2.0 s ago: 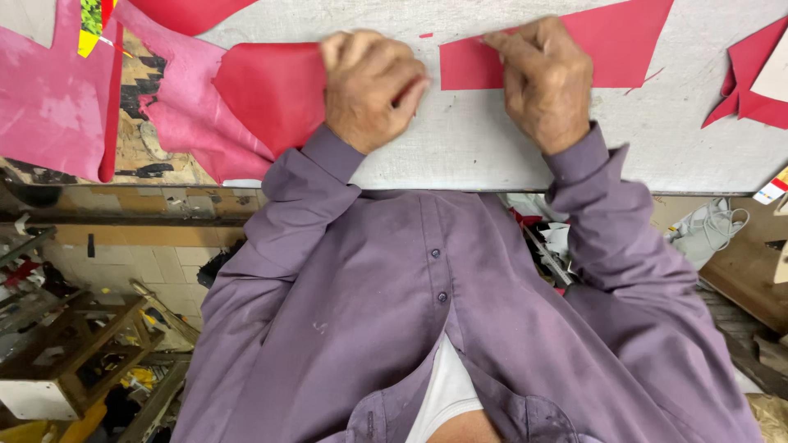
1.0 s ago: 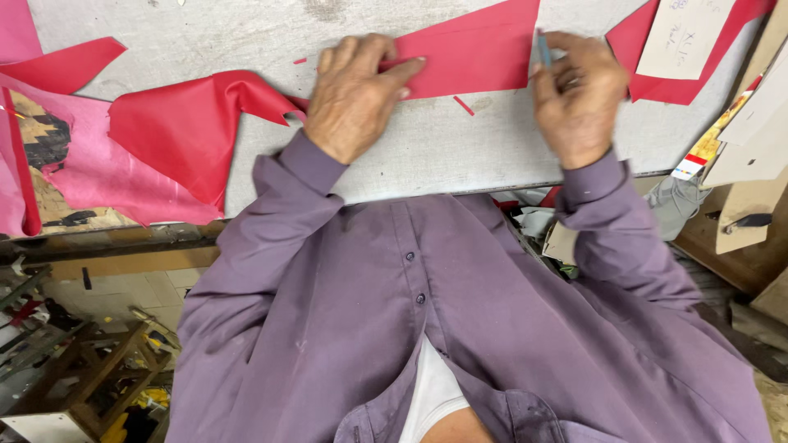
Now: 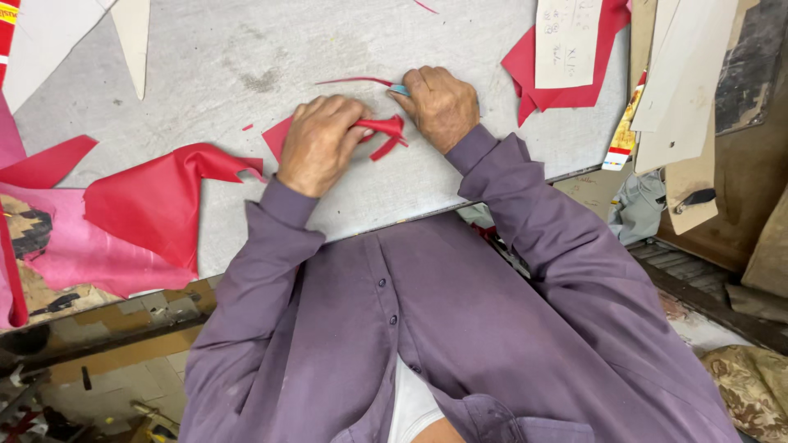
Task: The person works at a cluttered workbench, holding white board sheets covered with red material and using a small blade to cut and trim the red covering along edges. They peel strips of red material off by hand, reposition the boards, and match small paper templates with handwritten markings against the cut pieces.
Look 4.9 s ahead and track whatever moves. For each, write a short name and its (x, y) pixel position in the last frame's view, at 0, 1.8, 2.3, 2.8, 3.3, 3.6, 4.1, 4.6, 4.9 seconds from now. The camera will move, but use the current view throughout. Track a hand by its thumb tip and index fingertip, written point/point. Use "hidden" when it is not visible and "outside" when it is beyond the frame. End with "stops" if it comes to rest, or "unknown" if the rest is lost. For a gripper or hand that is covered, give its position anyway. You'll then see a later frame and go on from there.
tapered red leather panel: (367, 127) outside hidden hidden hidden hidden hidden hidden hidden
large irregular red leather sheet: (138, 219) (128, 214) (145, 211) (209, 250) (304, 159) (347, 117) (361, 111) (344, 182) (320, 117)
blue cutting knife: (401, 90) outside (341, 107) (344, 120) (504, 182) (498, 55) (536, 56) (605, 159) (445, 43)
left hand: (365, 132)/(363, 122) (202, 179)/(195, 174) (186, 235)/(164, 227) (153, 289)/(111, 266) unknown
right hand: (390, 97)/(407, 79) outside (297, 130)/(291, 112) (287, 137)/(275, 127) (476, 188)/(473, 164) (453, 69)/(462, 42) (474, 71)/(487, 59) (531, 123)/(561, 137) (420, 78)/(440, 33)

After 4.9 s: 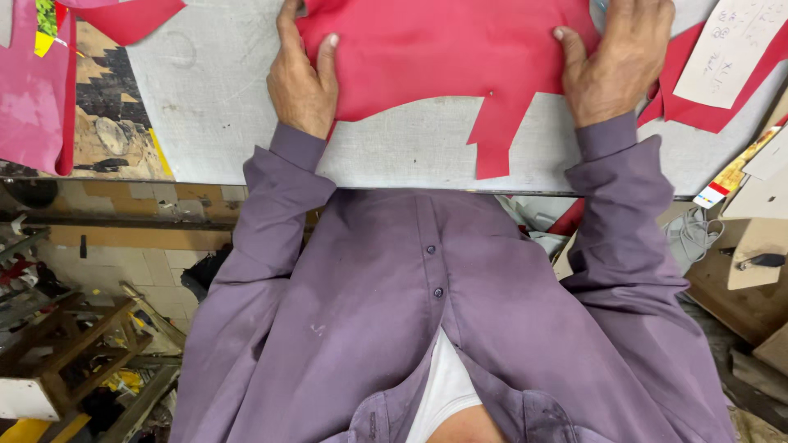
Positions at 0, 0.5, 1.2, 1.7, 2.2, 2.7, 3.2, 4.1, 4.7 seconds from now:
large irregular red leather sheet: (443, 49) (437, 49) (407, 42) (438, 21) (420, 29) (412, 23) (435, 44) stops
blue cutting knife: (598, 10) outside stops
paper template with handwriting and diamond hole: (733, 52) (733, 52) (733, 52) (733, 52) (733, 52) (733, 52) (758, 11) (755, 92) outside
left hand: (321, 24)/outside (324, 47)/outside (283, 170)/(272, 133) (379, 109)/(359, 42) (385, 40)/outside (474, 173)/(513, 85) (438, 139)/(451, 110) (355, 104)/(354, 93) (345, 111)/(328, 91)
right hand: (562, 40)/outside (436, 107)/(520, 7) (303, 34)/outside (354, 141)/(372, 42) (456, 119)/(513, 48) (508, 152)/(515, 129) (701, 64)/outside outside/(787, 82) (505, 84)/outside

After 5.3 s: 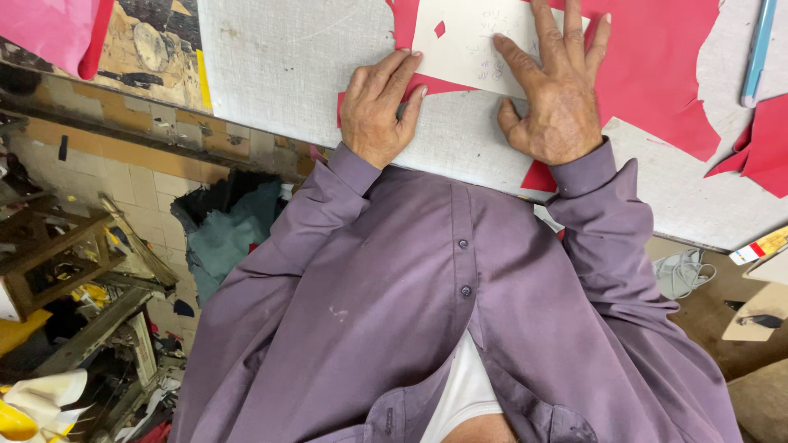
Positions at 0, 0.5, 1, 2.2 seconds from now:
left hand: (422, 88)/(417, 53) (420, 90)/(419, 69) (424, 90)/(424, 68) (431, 80)/(429, 55)
right hand: (515, 109)/(506, 50) (538, 94)/(567, 62) (532, 94)/(540, 81) unknown

